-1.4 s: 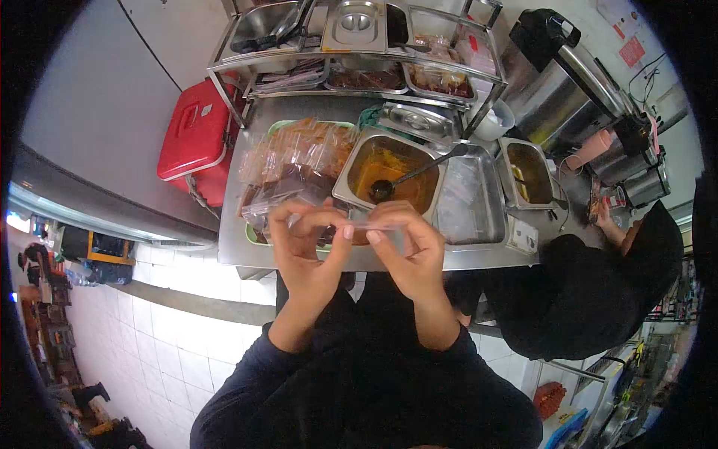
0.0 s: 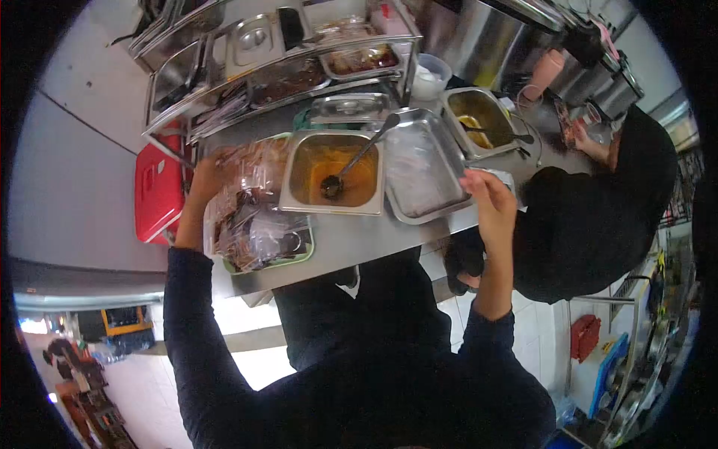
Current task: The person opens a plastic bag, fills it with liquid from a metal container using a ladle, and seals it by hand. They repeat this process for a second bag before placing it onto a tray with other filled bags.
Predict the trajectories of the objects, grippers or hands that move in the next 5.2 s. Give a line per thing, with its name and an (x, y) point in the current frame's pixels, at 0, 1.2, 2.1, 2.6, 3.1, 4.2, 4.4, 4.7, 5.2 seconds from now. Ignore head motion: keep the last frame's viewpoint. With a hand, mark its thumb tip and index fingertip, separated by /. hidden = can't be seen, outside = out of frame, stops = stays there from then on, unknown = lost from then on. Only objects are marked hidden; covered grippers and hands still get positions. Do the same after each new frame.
small clear plastic sauce bag: hidden (346, 207) (285, 236) (299, 256) (272, 241) (384, 246) (417, 239) (389, 261) (367, 278)
left hand: (236, 163)/(230, 149) (348, 225)/(348, 218) (286, 261)/(279, 255) (300, 262)/(290, 259) (294, 257)/(279, 254) (297, 245)/(290, 240) (368, 271)/(368, 256) (390, 263)/(400, 246) (366, 285)/(364, 264)
right hand: (474, 179)/(467, 173) (371, 225)/(377, 205) (305, 251)/(313, 235) (303, 262)/(300, 249) (318, 252)/(299, 244) (392, 162)/(376, 152) (424, 232)/(439, 213) (397, 253)/(419, 225) (427, 261)/(430, 255)

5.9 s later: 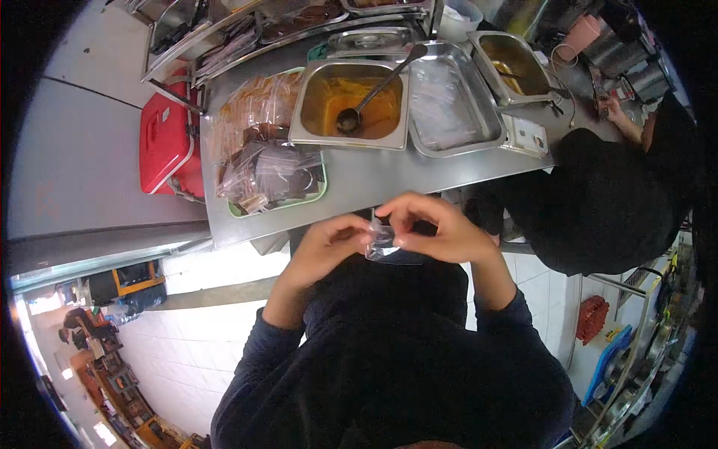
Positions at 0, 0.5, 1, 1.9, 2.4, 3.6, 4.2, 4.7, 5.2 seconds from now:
small clear plastic sauce bag: (381, 238) (346, 224) (320, 216) (325, 190) (323, 195) (310, 148) (307, 190) (318, 196) (332, 196)
black ladle: (379, 89) (379, 89) (379, 89) (379, 89) (379, 89) (396, 114) (378, 144) (397, 157) (413, 162)
square steel pan of orange sauce: (352, 103) (352, 103) (352, 103) (352, 103) (352, 103) (352, 108) (348, 119) (352, 119) (357, 118)
left hand: (367, 237)/(370, 229) (324, 202)/(323, 193) (329, 205)/(329, 185) (327, 196)/(313, 173) (341, 209)/(325, 166) (276, 136)/(293, 132) (277, 173)/(289, 174) (293, 177)/(301, 188) (315, 185)/(321, 198)
right hand: (399, 228)/(383, 207) (342, 199)/(338, 196) (349, 213)/(341, 200) (351, 209)/(340, 193) (359, 218)/(344, 207) (408, 119)/(408, 105) (408, 168)/(404, 156) (425, 158)/(423, 154) (443, 168)/(436, 166)

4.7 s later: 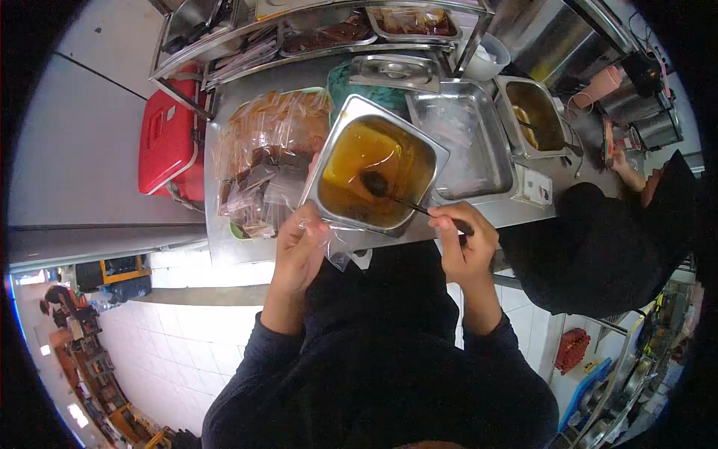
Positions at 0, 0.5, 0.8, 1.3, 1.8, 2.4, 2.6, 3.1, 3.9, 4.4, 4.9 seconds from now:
small clear plastic sauce bag: (334, 245) (348, 249) (357, 246) (331, 208) (312, 171) (333, 156) (347, 153) (343, 147) (333, 148) (337, 141) (329, 150)
black ladle: (413, 207) (425, 210) (418, 209) (429, 165) (437, 133) (447, 143) (453, 126) (450, 139) (424, 159) stops
left hand: (311, 223)/(316, 232) (333, 236)/(336, 246) (337, 230)/(343, 240) (302, 186)/(318, 179) (332, 179)/(303, 136) (363, 161)/(307, 114) (379, 160)/(314, 110) (386, 151)/(308, 99) (380, 147)/(299, 94) (379, 144)/(308, 94) (365, 156)/(316, 110)
right hand: (443, 218)/(441, 213) (457, 226)/(449, 222) (468, 224)/(453, 220) (498, 197)/(479, 187) (513, 182)/(493, 166) (521, 189)/(503, 175) (542, 189)/(519, 170) (554, 202)/(528, 178) (501, 274)/(489, 231) (497, 245)/(485, 206) (475, 171)/(470, 159)

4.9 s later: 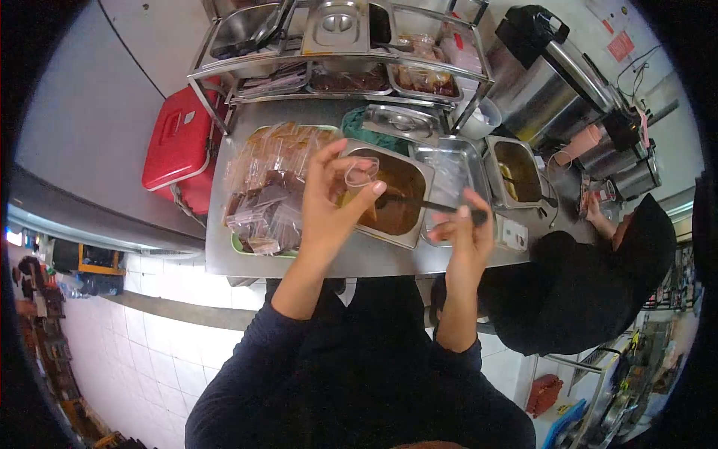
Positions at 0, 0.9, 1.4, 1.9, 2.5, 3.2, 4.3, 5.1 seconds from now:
small clear plastic sauce bag: (360, 177) (388, 248) (371, 254) (276, 186) (277, 167) stops
small clear plastic sauce bag: hidden hidden hidden hidden hidden (410, 230) (364, 237) (331, 260)
black ladle: (424, 204) (400, 184) stops
left hand: (382, 189)/(346, 145) (377, 246)/(337, 218) (377, 258)/(377, 231) (267, 182)/(263, 158) (270, 168)/(261, 147) (393, 265)/(395, 247) (349, 257)/(340, 243) (317, 244)/(314, 248)
right hand: (466, 210)/(461, 202) (413, 244)/(412, 239) (386, 259)/(390, 252) (494, 208)/(490, 208) (452, 197)/(455, 180) (422, 254)/(430, 242) (375, 250)/(380, 238) (347, 302)/(350, 288)

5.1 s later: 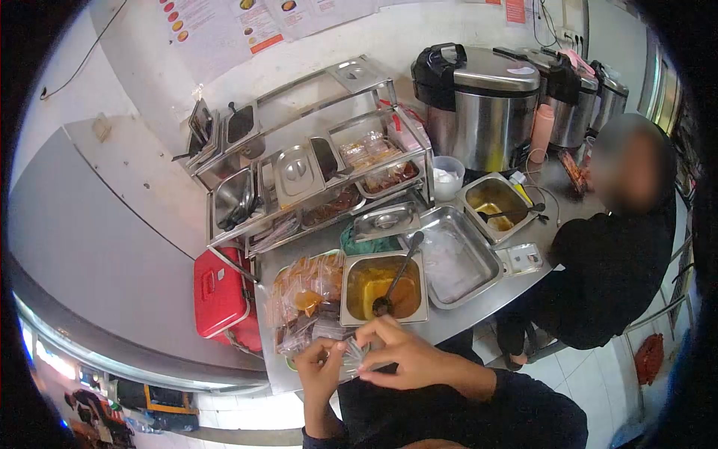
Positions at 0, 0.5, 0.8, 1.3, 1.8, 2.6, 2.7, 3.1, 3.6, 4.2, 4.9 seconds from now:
small clear plastic sauce bag: (352, 352) (365, 346) (359, 353) (333, 336) (352, 341) (347, 339) (348, 341) (351, 344) (352, 345) (350, 349) (364, 358)
black ladle: (398, 273) (398, 273) (398, 273) (400, 273) (400, 279) (413, 307) (413, 300) (389, 319) (392, 301) (402, 304) (406, 323)
square steel pan of orange sauce: (384, 288) (384, 288) (384, 288) (384, 288) (384, 288) (371, 293) (369, 294) (369, 295) (374, 296) (371, 299) (369, 301)
left hand: (342, 344)/(342, 348) (381, 359)/(365, 328) (376, 359)/(362, 338) (333, 343)/(334, 342) (342, 332)/(344, 322) (324, 324)/(330, 316) (325, 325)/(332, 318) (331, 326)/(341, 317) (330, 328)/(339, 323) (329, 335)/(336, 329) (347, 338)/(358, 340)
right hand: (368, 377)/(368, 367) (390, 361)/(391, 356) (388, 362)/(377, 355) (419, 240)/(433, 219) (409, 250)/(407, 246) (433, 301)/(428, 298) (434, 301)/(429, 297) (412, 328)/(405, 321) (413, 322)/(406, 317) (427, 323)/(420, 317) (428, 323)/(423, 323)

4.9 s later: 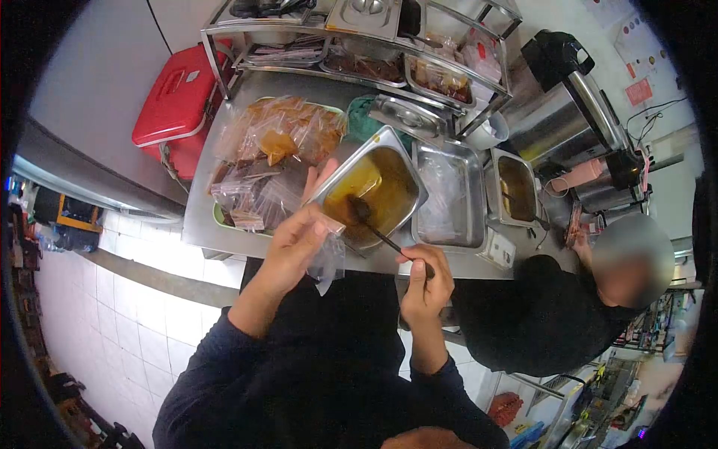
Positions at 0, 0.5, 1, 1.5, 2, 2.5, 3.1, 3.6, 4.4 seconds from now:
small clear plastic sauce bag: (326, 258) (335, 252) (321, 214) (316, 191) (345, 187) (353, 180) (365, 174) (366, 171) (324, 230)
black ladle: (388, 240) (385, 227) (384, 208) (408, 208) (422, 208) (436, 196) (436, 203) (422, 206) (433, 215)
left hand: (321, 222)/(329, 230) (332, 223)/(346, 230) (310, 186)/(324, 163) (311, 168)/(317, 147) (344, 190)/(334, 165) (360, 189)/(343, 158) (376, 182)/(336, 130) (376, 183)/(337, 130) (319, 222)/(319, 210)
right hand: (419, 258)/(410, 252) (435, 244)/(416, 238) (438, 235)/(420, 228) (463, 244)/(446, 235) (479, 250)/(459, 239) (499, 254)/(480, 239) (489, 285)/(483, 254) (477, 288)/(466, 257) (463, 229)/(457, 225)

